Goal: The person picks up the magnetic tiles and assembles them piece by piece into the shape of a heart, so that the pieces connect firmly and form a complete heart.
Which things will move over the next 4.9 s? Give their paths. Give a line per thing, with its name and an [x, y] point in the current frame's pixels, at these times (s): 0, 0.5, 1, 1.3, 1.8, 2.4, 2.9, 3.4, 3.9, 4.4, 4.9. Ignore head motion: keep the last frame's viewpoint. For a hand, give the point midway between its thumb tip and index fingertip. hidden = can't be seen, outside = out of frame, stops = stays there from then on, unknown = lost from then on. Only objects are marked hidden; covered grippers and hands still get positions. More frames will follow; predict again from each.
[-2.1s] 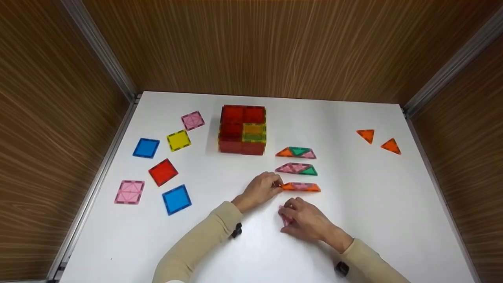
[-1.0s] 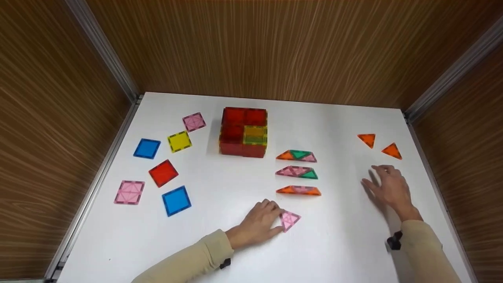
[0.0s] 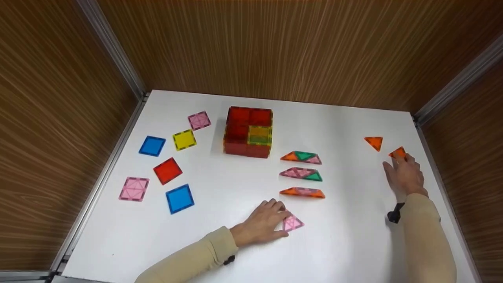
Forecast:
orange triangle tile: [398, 154] [396, 161] [394, 164] [392, 172] [375, 190] [321, 218] [303, 216] stops
right hand: [392, 155] [390, 164] [391, 163] [388, 172] [373, 192] [322, 222] [305, 220] [308, 219] [357, 185] [368, 153] [369, 146]

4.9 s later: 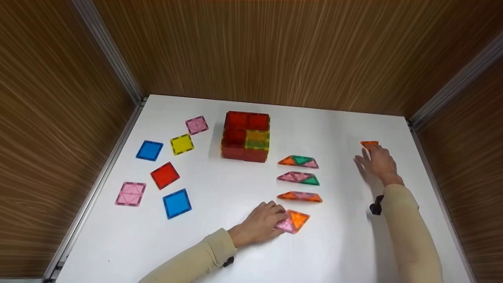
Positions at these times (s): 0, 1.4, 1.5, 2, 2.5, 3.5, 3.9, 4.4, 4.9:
orange triangle tile: [369, 145] [370, 163] [371, 164] [366, 181] [344, 210] [308, 227] [309, 227] [310, 227] [310, 221]
right hand: [365, 150] [373, 160] [373, 161] [371, 179] [347, 209] [311, 225] [314, 224] stops

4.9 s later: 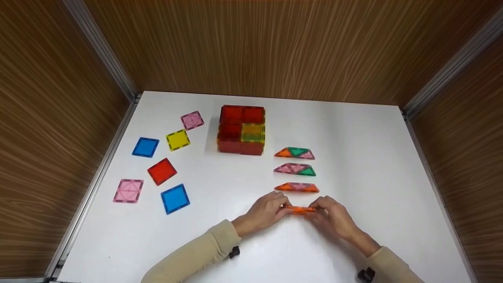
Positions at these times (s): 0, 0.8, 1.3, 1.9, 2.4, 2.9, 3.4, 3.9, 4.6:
pink triangle tile: [285, 209] [284, 208] [285, 209] [284, 209] [277, 211] [269, 211] stops
orange triangle tile: [297, 209] [295, 208] [296, 208] [295, 208] [288, 209] [280, 210] stops
orange triangle tile: [307, 211] [306, 209] [307, 209] [306, 209] [299, 210] [291, 211] stops
blue square tile: [174, 199] [174, 199] [174, 199] [182, 197] [228, 197] [254, 196] [258, 197] stops
left hand: [296, 208] [269, 196] [202, 190] [193, 194] [240, 194] [265, 195] [270, 195] stops
right hand: [313, 211] [312, 210] [311, 209] [311, 209] [304, 210] [295, 210] [291, 210] [319, 191] [306, 186]

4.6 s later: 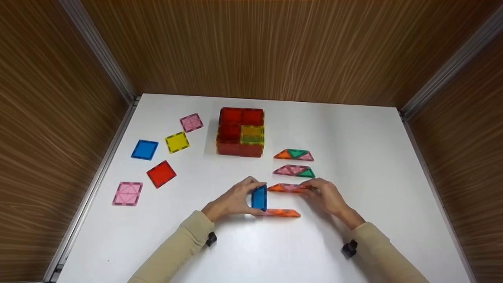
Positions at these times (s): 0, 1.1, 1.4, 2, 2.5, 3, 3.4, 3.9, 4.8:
orange triangle tile: [278, 212] [278, 212] [278, 212] [278, 212] [278, 212] [278, 212] [278, 212] [278, 212] [266, 213]
orange triangle tile: [290, 214] [290, 214] [290, 214] [290, 214] [290, 214] [290, 214] [290, 214] [290, 214] [277, 214]
orange-pink-orange tile trapezoid: [289, 188] [279, 188] [279, 187] [279, 188] [279, 187] [279, 187] [279, 187] [286, 188] [277, 189]
red square tile: [161, 174] [161, 174] [161, 174] [165, 172] [169, 172] [218, 173] [254, 181] [277, 195] [267, 197]
left hand: [270, 196] [237, 184] [200, 171] [176, 169] [180, 169] [229, 171] [268, 181] [292, 196] [278, 198]
right hand: [306, 188] [297, 188] [298, 188] [300, 189] [299, 189] [300, 188] [299, 188] [299, 188] [290, 190]

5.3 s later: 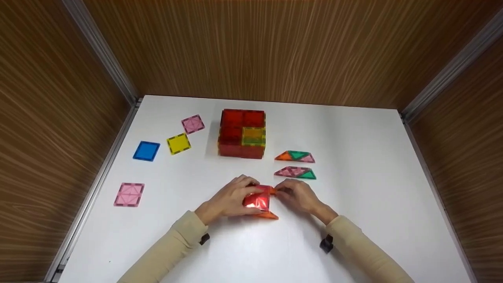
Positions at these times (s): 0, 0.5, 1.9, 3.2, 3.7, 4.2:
pink square tile: [129, 194] [129, 194] [131, 193] [236, 175] [262, 183] [269, 192]
left hand: [267, 199] [258, 198] [141, 189] [245, 176] [269, 187] [276, 193]

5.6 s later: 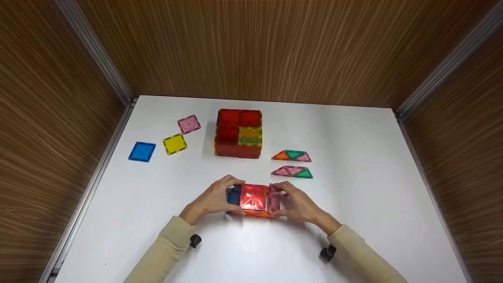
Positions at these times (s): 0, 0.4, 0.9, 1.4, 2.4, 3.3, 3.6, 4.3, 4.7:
blue square tile: [233, 197] [233, 197] [233, 201] [231, 205] [220, 182] [220, 159] [219, 159] hidden hidden
orange-pink-orange tile trapezoid: hidden hidden hidden [250, 191] [238, 177] [238, 153] [238, 153] [228, 150] [229, 150]
red square tile: [254, 197] [254, 197] [253, 201] [251, 209] [239, 192] [237, 168] [237, 168] [224, 164] [224, 164]
pink square tile: [273, 200] [273, 200] [272, 203] [270, 206] [258, 182] [255, 160] [255, 160] [245, 161] [244, 161]
left hand: [249, 195] [249, 196] [249, 201] [241, 192] [231, 178] [229, 154] [229, 154] [220, 147] [230, 154]
right hand: [275, 199] [273, 200] [276, 190] [271, 195] [258, 179] [257, 155] [257, 154] [249, 156] [274, 161]

